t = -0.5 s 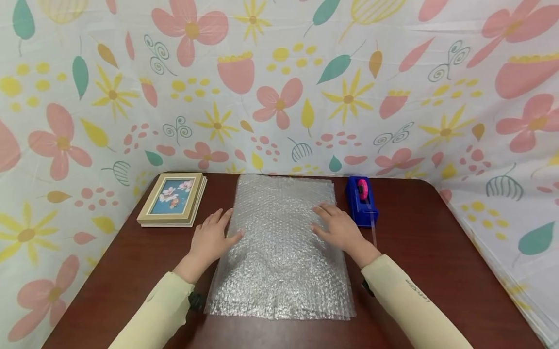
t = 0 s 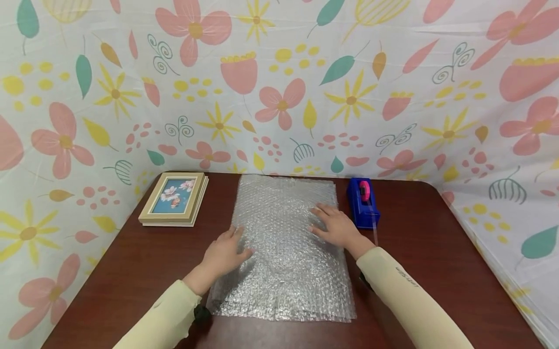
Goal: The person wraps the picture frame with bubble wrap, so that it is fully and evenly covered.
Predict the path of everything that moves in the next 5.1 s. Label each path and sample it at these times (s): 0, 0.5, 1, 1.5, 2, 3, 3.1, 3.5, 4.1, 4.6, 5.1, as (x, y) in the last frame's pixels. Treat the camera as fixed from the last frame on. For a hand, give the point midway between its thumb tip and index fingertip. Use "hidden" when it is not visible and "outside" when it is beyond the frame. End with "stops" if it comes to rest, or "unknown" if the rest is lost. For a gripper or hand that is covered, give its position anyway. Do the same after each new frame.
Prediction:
clear bubble wrap sheets: (285, 241) (285, 242) (285, 242) (284, 242) (283, 242) (281, 246) (280, 247) (280, 249) (277, 249) (274, 250) (270, 252)
left hand: (256, 239) (267, 261) (268, 265) (267, 265) (264, 266) (256, 268) (254, 269) (251, 268) (245, 267) (237, 263) (230, 261)
right hand: (320, 219) (319, 224) (320, 226) (320, 226) (320, 227) (319, 236) (320, 238) (322, 243) (322, 250) (316, 255) (311, 264)

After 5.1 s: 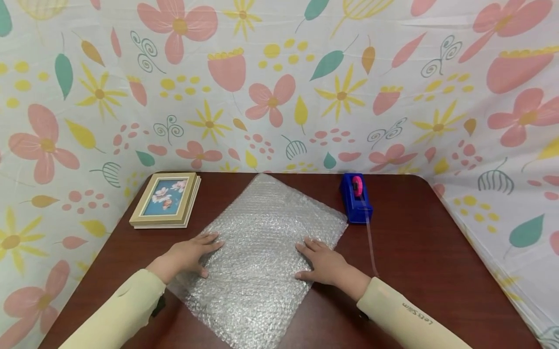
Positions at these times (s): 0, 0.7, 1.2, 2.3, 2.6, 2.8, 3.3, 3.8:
right hand: (306, 261) (304, 267) (306, 268) (312, 268) (312, 268) (312, 268) (313, 265) (318, 265)

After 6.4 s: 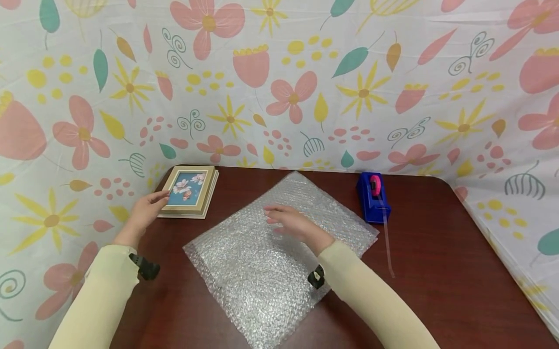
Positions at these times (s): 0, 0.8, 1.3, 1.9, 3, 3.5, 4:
left hand: (177, 194) (162, 191) (162, 199) (163, 203) (166, 203) (168, 204) (166, 196)
right hand: (275, 210) (243, 203) (230, 202) (226, 203) (224, 209) stops

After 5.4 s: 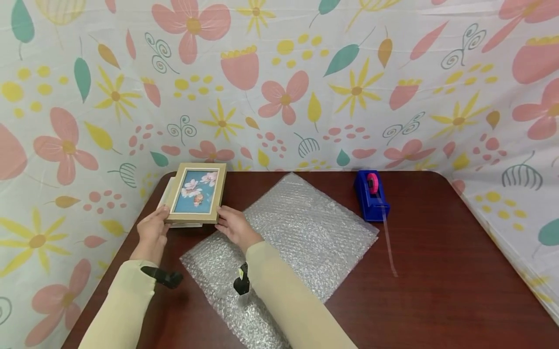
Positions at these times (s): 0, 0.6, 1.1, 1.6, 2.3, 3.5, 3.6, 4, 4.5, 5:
wooden frame with blue floral picture: (196, 192) (210, 192) (224, 188) (239, 192) (265, 217) (276, 241) stops
left hand: (176, 207) (189, 207) (203, 204) (218, 211) (246, 240) (258, 263) stops
right hand: (228, 207) (239, 204) (254, 202) (270, 207) (298, 232) (309, 254) (309, 254) (307, 255) (307, 257) (307, 261)

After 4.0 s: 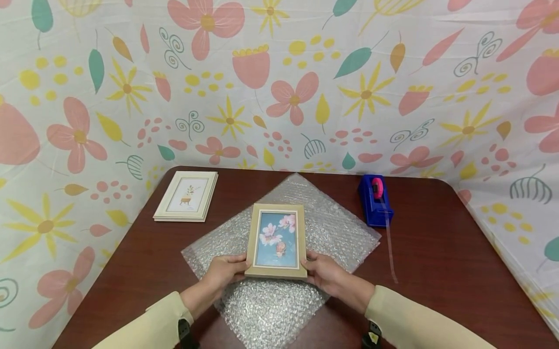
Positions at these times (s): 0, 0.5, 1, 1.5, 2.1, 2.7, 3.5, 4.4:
left hand: (258, 260) (258, 260) (256, 261) (259, 262) (262, 262) (265, 263) (277, 309) (275, 307)
right hand: (308, 256) (307, 258) (307, 262) (309, 267) (312, 268) (315, 267) (312, 258) (312, 259)

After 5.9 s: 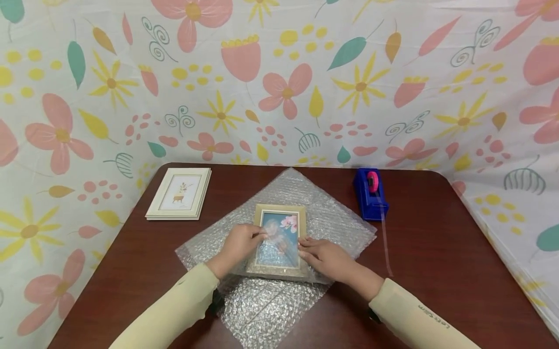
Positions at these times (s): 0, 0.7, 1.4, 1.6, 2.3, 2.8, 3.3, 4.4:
left hand: (276, 236) (275, 237) (279, 229) (285, 246) (294, 263) stops
right hand: (308, 251) (307, 258) (307, 259) (306, 258) (307, 260) (307, 260) (312, 237) (325, 184)

